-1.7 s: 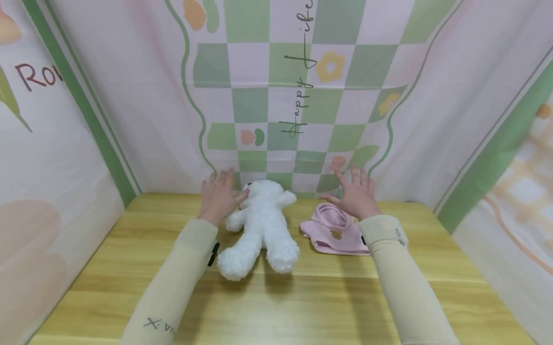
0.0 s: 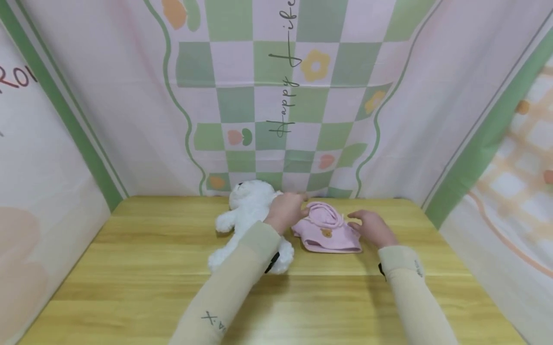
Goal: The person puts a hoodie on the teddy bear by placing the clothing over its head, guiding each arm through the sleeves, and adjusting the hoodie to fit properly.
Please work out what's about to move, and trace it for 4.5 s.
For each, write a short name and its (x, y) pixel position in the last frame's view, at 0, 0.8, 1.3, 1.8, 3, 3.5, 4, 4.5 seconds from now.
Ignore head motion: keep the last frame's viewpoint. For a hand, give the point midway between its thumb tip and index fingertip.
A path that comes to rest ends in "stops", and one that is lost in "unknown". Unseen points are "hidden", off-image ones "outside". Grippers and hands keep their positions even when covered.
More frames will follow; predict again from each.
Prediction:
small pink hoodie: (327, 231) (327, 230) (326, 231) (326, 234) (328, 232) (328, 220) (326, 203) (307, 182)
left hand: (321, 205) (320, 231) (317, 235) (317, 237) (316, 227) (315, 215) (309, 202) (294, 181)
right hand: (359, 221) (351, 232) (354, 231) (355, 235) (357, 227) (361, 215) (362, 194) (347, 174)

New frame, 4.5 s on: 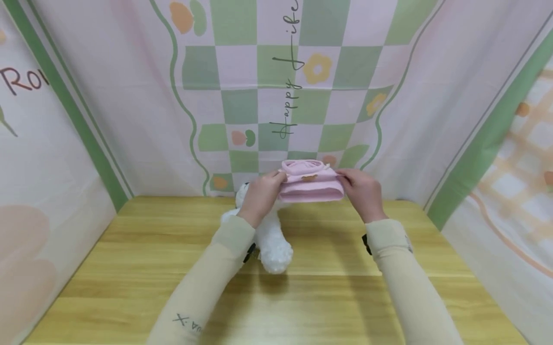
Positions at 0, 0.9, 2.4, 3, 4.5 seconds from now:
white plush teddy bear: (269, 230) (269, 230) (257, 225) (260, 227) (281, 236)
small pink hoodie: (309, 182) (252, 186) (255, 202) (259, 203) (277, 209)
left hand: (297, 182) (240, 184) (250, 209) (255, 210) (274, 220)
right hand: (348, 175) (289, 179) (287, 203) (294, 206) (314, 210)

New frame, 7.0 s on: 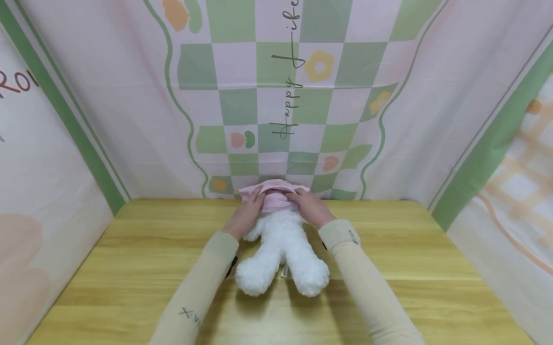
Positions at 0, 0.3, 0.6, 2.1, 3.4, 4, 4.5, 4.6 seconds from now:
white plush teddy bear: (282, 232) (281, 233) (281, 243) stops
right hand: (301, 198) (302, 200) (307, 206) (311, 193) (311, 201) (312, 198) (309, 200) (310, 205)

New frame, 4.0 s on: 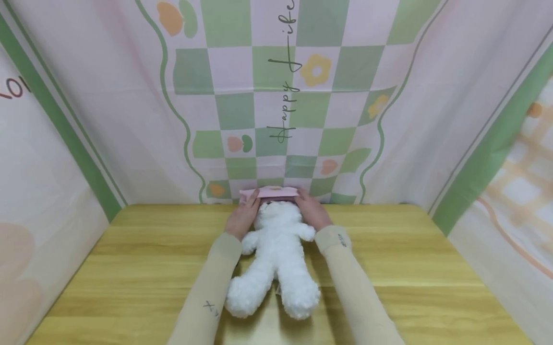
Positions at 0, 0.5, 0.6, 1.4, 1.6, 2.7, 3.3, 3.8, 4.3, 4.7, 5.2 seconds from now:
small pink hoodie: (276, 193) (275, 194) (274, 195) (272, 199) (272, 199) (271, 202) (276, 202) (279, 204) (280, 206) stops
left hand: (263, 204) (264, 208) (267, 208) (262, 211) (265, 212) (279, 215) (280, 217) (280, 220) (286, 211) stops
right hand: (311, 202) (308, 204) (308, 208) (307, 209) (307, 207) (305, 216) (310, 218) (312, 216) (306, 211) stops

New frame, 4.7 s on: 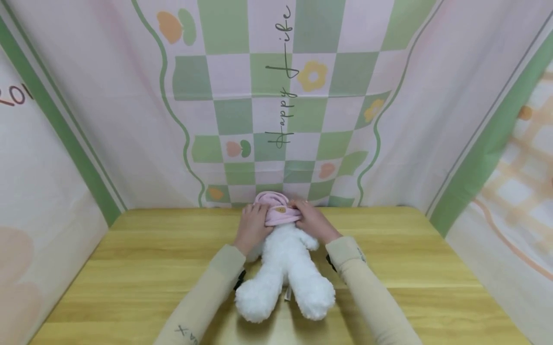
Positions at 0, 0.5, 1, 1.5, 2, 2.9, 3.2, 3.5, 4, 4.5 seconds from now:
left hand: (282, 216) (285, 218) (280, 221) (281, 231) (283, 215) (284, 217) (280, 215) (280, 215) (280, 212) (281, 235)
right hand: (304, 213) (304, 216) (303, 216) (306, 218) (308, 219) (313, 220) (315, 222) (318, 228) (308, 213) (296, 226)

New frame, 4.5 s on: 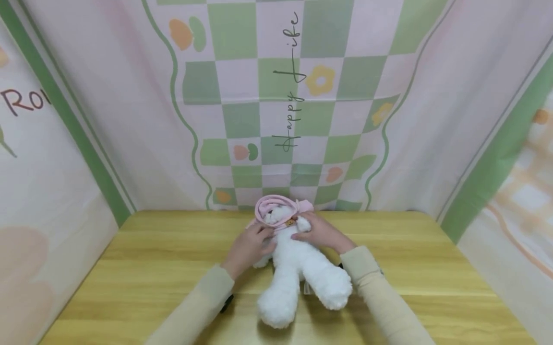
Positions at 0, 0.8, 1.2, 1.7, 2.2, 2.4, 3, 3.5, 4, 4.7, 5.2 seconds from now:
small pink hoodie: (289, 214) (291, 218) (290, 216) (293, 217) (294, 218) (294, 220) (294, 218) (296, 221) stops
left hand: (287, 238) (292, 242) (287, 244) (291, 240) (293, 238) (294, 241) (292, 241) (304, 246) (304, 249) (300, 246) (300, 243)
right hand: (302, 229) (308, 236) (303, 238) (308, 236) (308, 238) (307, 239) (305, 240) (312, 239) (319, 240) (327, 236) (325, 237)

